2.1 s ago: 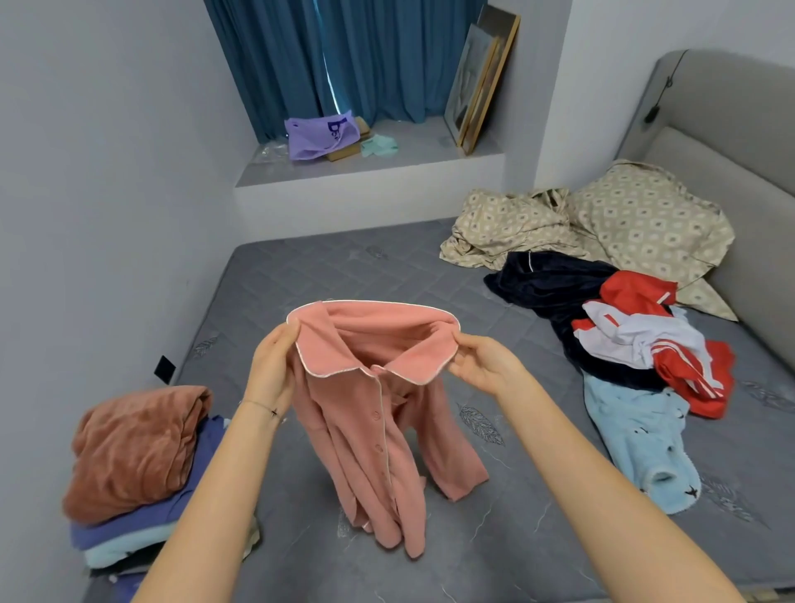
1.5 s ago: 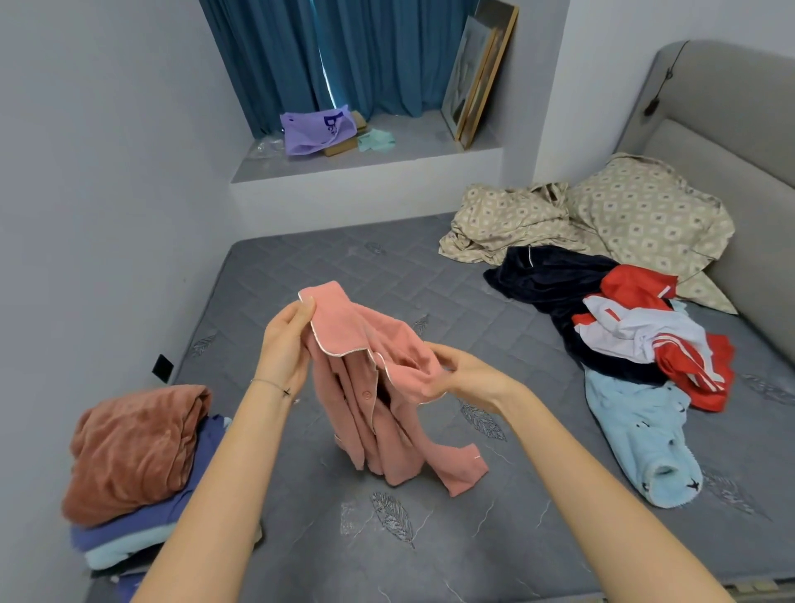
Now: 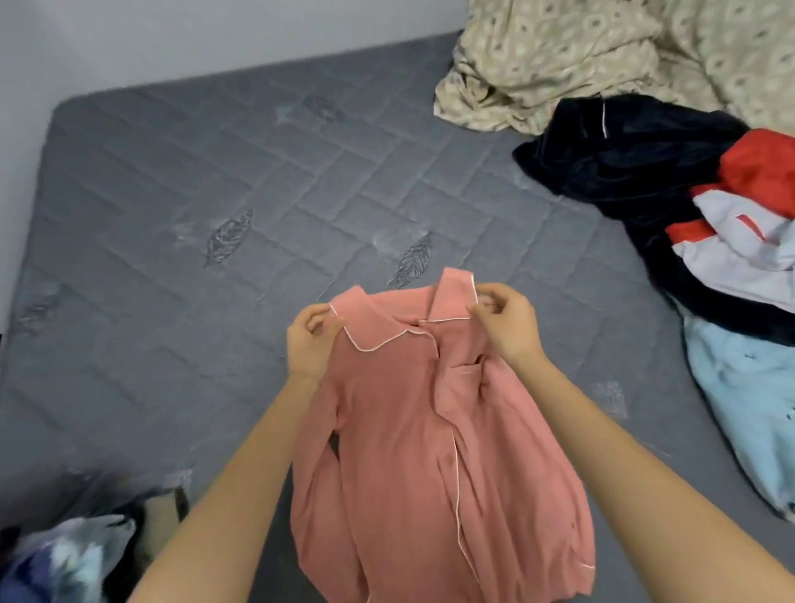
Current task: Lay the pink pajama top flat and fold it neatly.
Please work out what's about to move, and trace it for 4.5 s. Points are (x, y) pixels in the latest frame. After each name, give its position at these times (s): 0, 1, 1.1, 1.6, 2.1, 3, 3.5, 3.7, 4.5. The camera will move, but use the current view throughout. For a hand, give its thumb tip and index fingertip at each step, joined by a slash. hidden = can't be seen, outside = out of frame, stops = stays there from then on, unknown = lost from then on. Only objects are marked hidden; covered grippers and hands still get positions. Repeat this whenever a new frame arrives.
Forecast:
pink pajama top: (429, 441) (425, 436) (424, 430) (421, 432) (442, 420) (476, 387) (466, 361) (469, 361) (446, 422)
left hand: (341, 323)/(333, 310) (455, 377)/(449, 351) (491, 361)/(491, 333) (528, 346)/(544, 327) (569, 319)/(573, 300) (574, 268)/(581, 278) (576, 274)/(579, 273) (575, 277)/(578, 271) (501, 353)/(477, 313)
right hand: (469, 310)/(468, 291) (544, 372)/(541, 370) (552, 364)/(548, 360) (544, 362)/(535, 369) (583, 333)/(590, 335) (697, 308)/(736, 314) (751, 294)/(745, 289) (753, 273)/(751, 271) (544, 336)/(561, 294)

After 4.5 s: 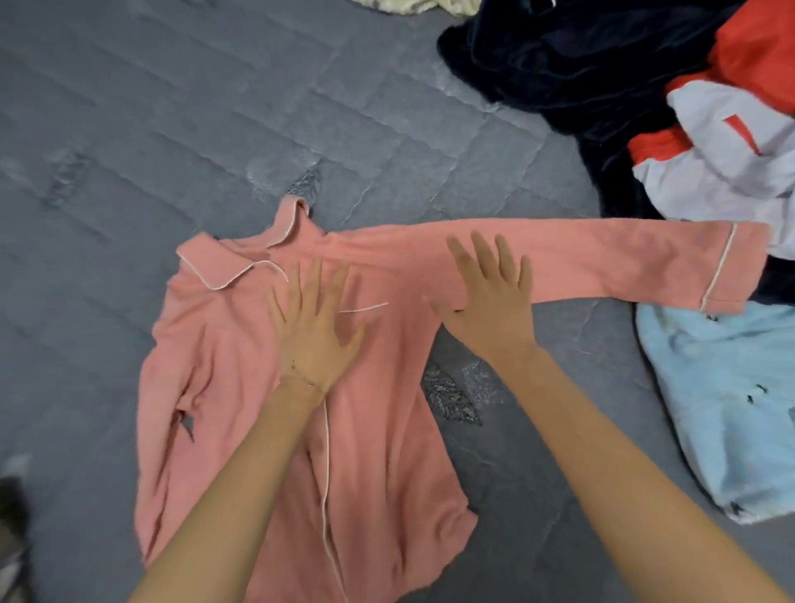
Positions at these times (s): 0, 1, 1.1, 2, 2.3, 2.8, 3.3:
pink pajama top: (335, 404) (335, 404) (335, 404) (302, 405) (299, 409) (306, 408) (304, 402)
left hand: (367, 320)/(341, 266) (145, 532)/(110, 511) (154, 531)/(141, 521) (70, 515)/(82, 495) (54, 516)/(104, 512) (23, 523)/(1, 534) (8, 441)/outside
right hand: (426, 297)/(453, 237) (179, 508)/(192, 435) (174, 506)/(189, 442) (110, 475)/(105, 456) (102, 472)/(113, 433) (152, 426)/(176, 394) (137, 394)/(136, 352)

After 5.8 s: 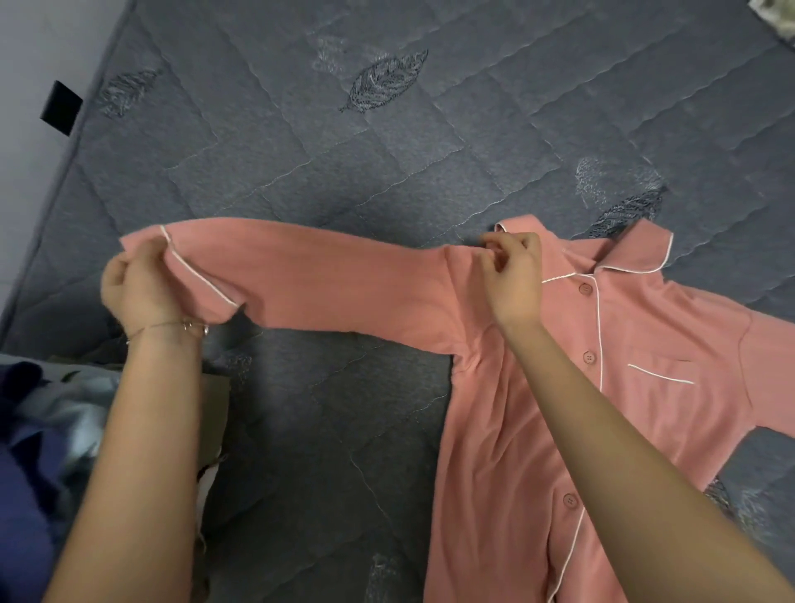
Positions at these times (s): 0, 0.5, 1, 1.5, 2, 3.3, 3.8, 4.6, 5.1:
pink pajama top: (584, 416) (585, 423) (579, 423) (583, 441) (616, 442) (649, 443) outside (773, 475) (620, 443)
left hand: (156, 241)/(144, 253) (168, 221)/(161, 236) (150, 227)/(149, 243) (349, 248)/(372, 242) (404, 295)/(415, 266) (772, 403)/(769, 350) outside outside (606, 314)/(602, 342)
right hand: (483, 255)/(479, 239) (392, 295)/(401, 275) (358, 287)/(367, 261) (369, 239)/(343, 244) (514, 295)/(503, 285) outside outside outside (740, 420)/(758, 381)

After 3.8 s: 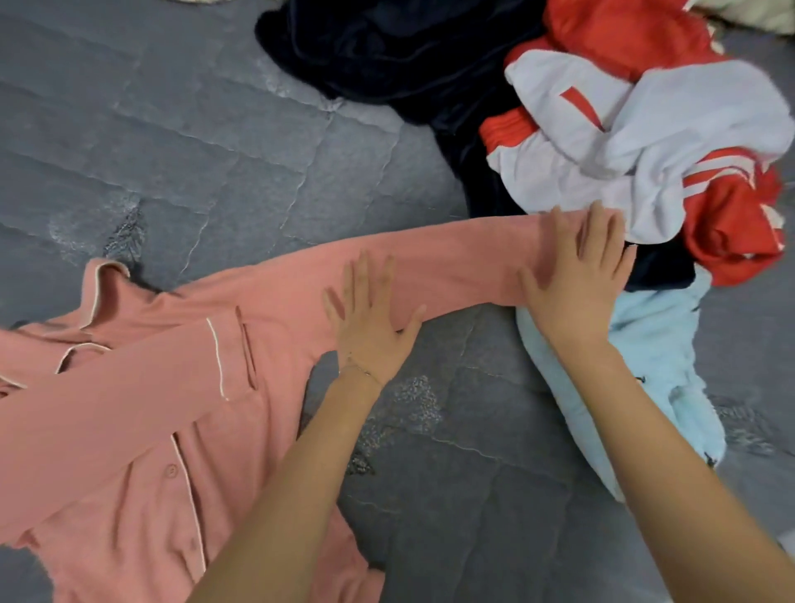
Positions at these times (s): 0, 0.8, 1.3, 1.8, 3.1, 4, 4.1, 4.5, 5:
pink pajama top: (180, 460) (183, 465) (166, 481) (170, 480) (178, 499) (147, 522) (134, 512) (69, 451) (67, 402)
left hand: (420, 304)/(386, 253) (354, 295)/(351, 294) (15, 407)/outside outside outside outside outside outside outside
right hand: (527, 270)/(563, 212) (351, 342)/(344, 276) (226, 396)/(242, 344) (186, 414)/(200, 362) outside (263, 567)/(255, 574) (248, 522)/(239, 534) (216, 331)/(223, 322) (145, 251)/(154, 239)

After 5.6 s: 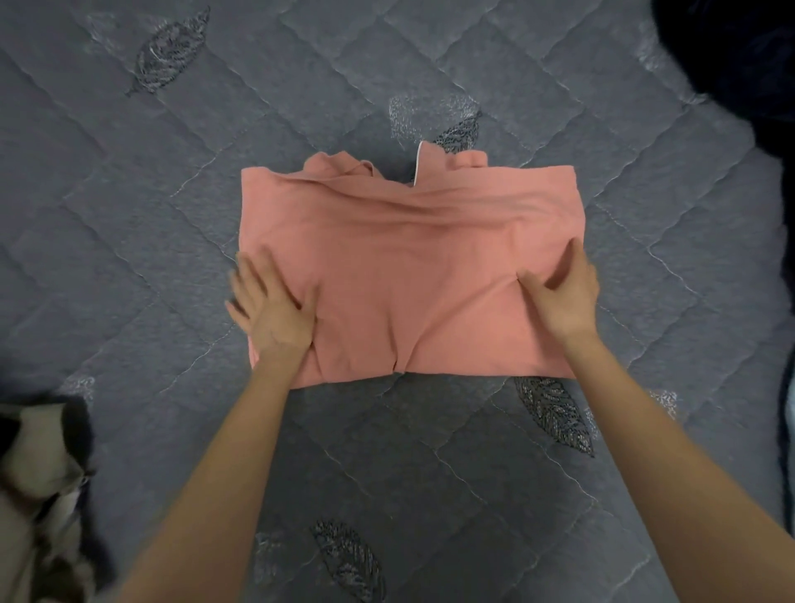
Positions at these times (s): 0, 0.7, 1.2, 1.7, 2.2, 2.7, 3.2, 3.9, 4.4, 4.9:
pink pajama top: (412, 274) (408, 320) (411, 385) (413, 378) (404, 371) (403, 369) (305, 383) (297, 375) (308, 372) (325, 413)
left hand: (316, 280)/(259, 253) (243, 358)/(237, 389) (307, 410)/(256, 387) (423, 312)/(415, 270) (520, 468)/(494, 402) (510, 465)/(519, 442) (268, 478)/(269, 458) (314, 448)/(280, 411) (301, 460)/(281, 449) (229, 456)/(222, 442)
right hand: (519, 271)/(576, 243) (550, 317)/(563, 340) (536, 390)/(543, 393) (564, 320)/(572, 336) (525, 332)/(533, 319) (531, 331)/(531, 316) (270, 325)/(272, 305) (292, 324)/(305, 270) (353, 303)/(377, 281) (424, 422)/(483, 390)

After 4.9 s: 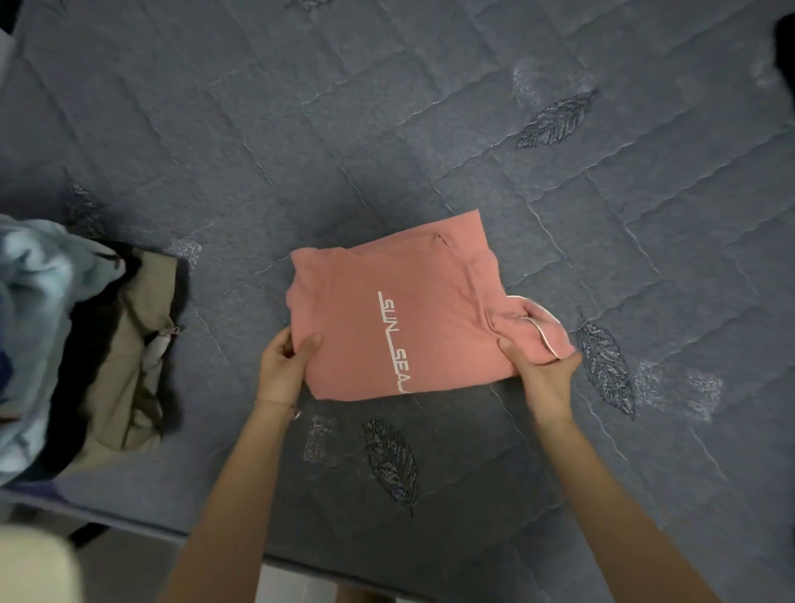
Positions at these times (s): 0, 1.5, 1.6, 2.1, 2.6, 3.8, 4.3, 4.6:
pink pajama top: (407, 317) hidden hidden hidden outside outside outside outside

